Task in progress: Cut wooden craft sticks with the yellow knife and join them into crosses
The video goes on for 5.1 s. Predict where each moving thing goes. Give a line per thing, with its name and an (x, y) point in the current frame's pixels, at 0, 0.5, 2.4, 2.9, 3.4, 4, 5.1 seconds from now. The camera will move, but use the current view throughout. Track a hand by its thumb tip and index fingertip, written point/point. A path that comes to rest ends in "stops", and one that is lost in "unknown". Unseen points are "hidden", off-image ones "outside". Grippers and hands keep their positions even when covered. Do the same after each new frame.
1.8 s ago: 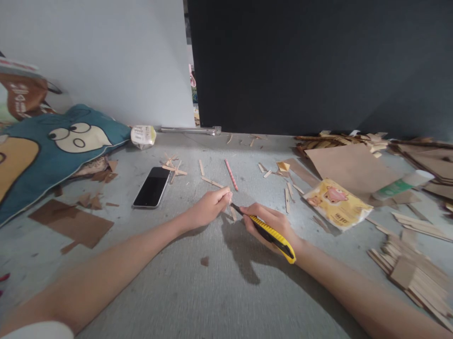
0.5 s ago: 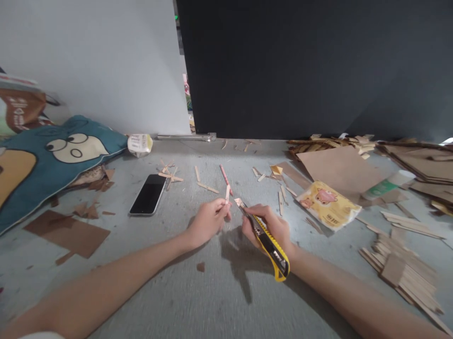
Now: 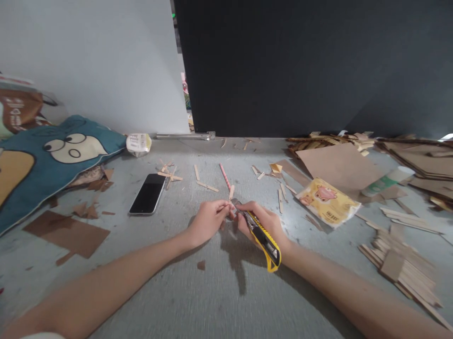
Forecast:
yellow and black utility knife: (261, 236) (260, 237) (253, 238) (259, 237) (272, 216) (274, 221) (269, 221)
wooden craft stick: (231, 193) (232, 193) (235, 195) (236, 194) (239, 198) (238, 197) (238, 201)
left hand: (231, 206)/(232, 217) (231, 206)/(231, 219) (231, 205)/(230, 219) (232, 204)/(230, 218) (234, 205)/(238, 209) (234, 203)/(236, 207) (233, 206)/(230, 216)
right hand: (241, 215)/(238, 213) (240, 216)/(237, 215) (240, 218)/(233, 219) (240, 219)/(238, 220) (246, 206)/(246, 210) (248, 206)/(245, 210) (243, 207)/(243, 212)

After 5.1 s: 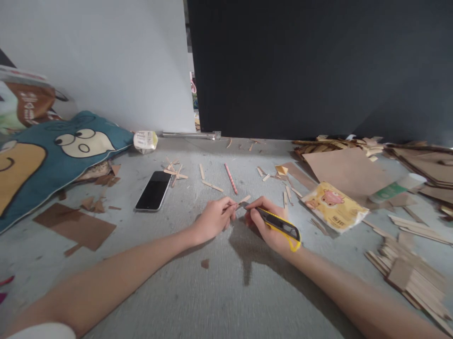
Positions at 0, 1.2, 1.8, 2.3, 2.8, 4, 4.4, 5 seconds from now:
wooden craft stick: (243, 201) (242, 198) (241, 196) (240, 196) (239, 194) stops
left hand: (238, 205)/(235, 215) (239, 203)/(239, 207) (238, 199)/(237, 205) (237, 198)/(235, 205) (237, 196)/(234, 202) (237, 198)/(234, 201) (237, 199)/(234, 202) (233, 196)/(230, 200)

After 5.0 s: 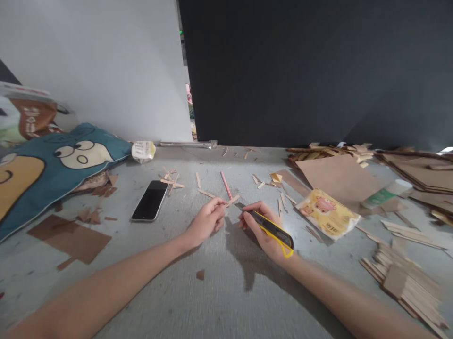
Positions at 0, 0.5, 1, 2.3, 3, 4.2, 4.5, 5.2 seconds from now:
yellow and black utility knife: (269, 226) (262, 225) (261, 224) (264, 223) hidden (260, 235) stops
wooden craft stick: (232, 201) (236, 210) (235, 211) (236, 212) (229, 213) stops
left hand: (228, 205)/(227, 209) (234, 211)/(229, 218) (233, 209)/(227, 219) (235, 210)/(230, 219) (226, 210)/(221, 223) (226, 211)/(227, 218) (227, 212)/(227, 221) (228, 213)/(228, 222)

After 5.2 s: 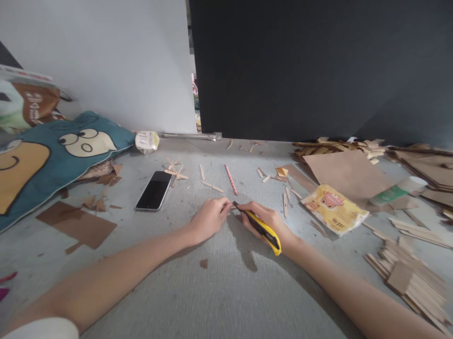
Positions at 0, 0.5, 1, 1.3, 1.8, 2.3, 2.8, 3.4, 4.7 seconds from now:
yellow and black utility knife: (261, 228) (261, 228) (262, 229) (261, 230) (261, 228) (260, 228) (265, 223) (271, 215) (270, 236)
wooden craft stick: (232, 207) (233, 207) (233, 207) (233, 207) (234, 207) (233, 206) (236, 192) (243, 204) (235, 193)
left hand: (231, 205)/(231, 214) (231, 205)/(231, 214) (231, 205)/(230, 214) (231, 205)/(231, 215) (233, 206)/(232, 216) (232, 205)/(230, 214) (231, 197)/(229, 204) (238, 205)/(234, 214) (237, 205)/(233, 215)
right hand: (244, 216)/(238, 213) (244, 216)/(238, 212) (244, 216)/(240, 214) (244, 216)/(238, 214) (244, 216)/(238, 214) (244, 216)/(238, 213) (250, 209)/(245, 202) (249, 200)/(249, 206) (251, 216)/(245, 205)

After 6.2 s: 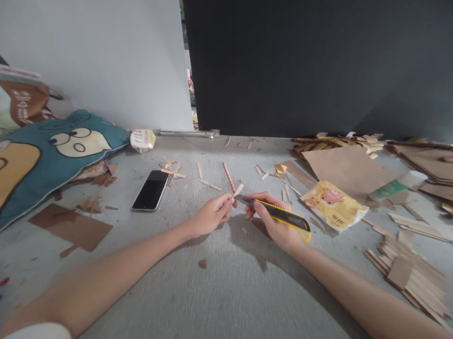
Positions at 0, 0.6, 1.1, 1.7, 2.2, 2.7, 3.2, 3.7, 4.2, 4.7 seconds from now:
yellow and black utility knife: (276, 212) (278, 207) (253, 230) (249, 229) (247, 228) (251, 228) (265, 241) (276, 228) (267, 223) (262, 230)
wooden craft stick: (237, 191) (238, 190) (244, 200) (244, 201) (244, 201) (237, 194) stops
left hand: (235, 200)/(233, 211) (235, 200)/(234, 209) (238, 215)/(244, 216) (238, 216)/(243, 214) (238, 215)/(241, 216) (236, 205)/(236, 212) (236, 199)/(232, 209) (236, 200)/(237, 194) (235, 200)/(236, 196) (235, 200)/(234, 202)
right hand: (253, 200)/(246, 200) (258, 199)/(249, 198) (246, 210)/(238, 206) (246, 210)/(238, 209) (245, 211)/(242, 213) (245, 208)/(242, 212) (252, 216)/(245, 214) (253, 212)/(244, 206) (250, 210)/(244, 198) (246, 215)/(241, 206)

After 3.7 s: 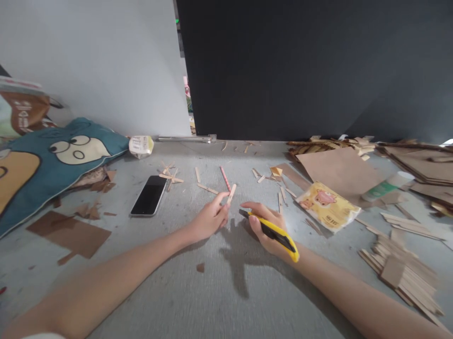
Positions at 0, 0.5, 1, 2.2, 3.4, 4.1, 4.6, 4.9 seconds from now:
yellow and black utility knife: (273, 231) (263, 226) (259, 233) (268, 225) (265, 223) (261, 227) (266, 221) (268, 220)
left hand: (233, 204)/(235, 198) (232, 203)/(233, 199) (233, 203)/(232, 205) (233, 203)/(230, 208) (231, 208)/(235, 203) stops
right hand: (250, 215)/(241, 209) (247, 213)/(241, 201) (243, 218)/(238, 210) (246, 212)/(242, 206) (243, 211)/(242, 205) (243, 212)/(241, 207) (242, 210)/(241, 206) (243, 207)/(241, 204)

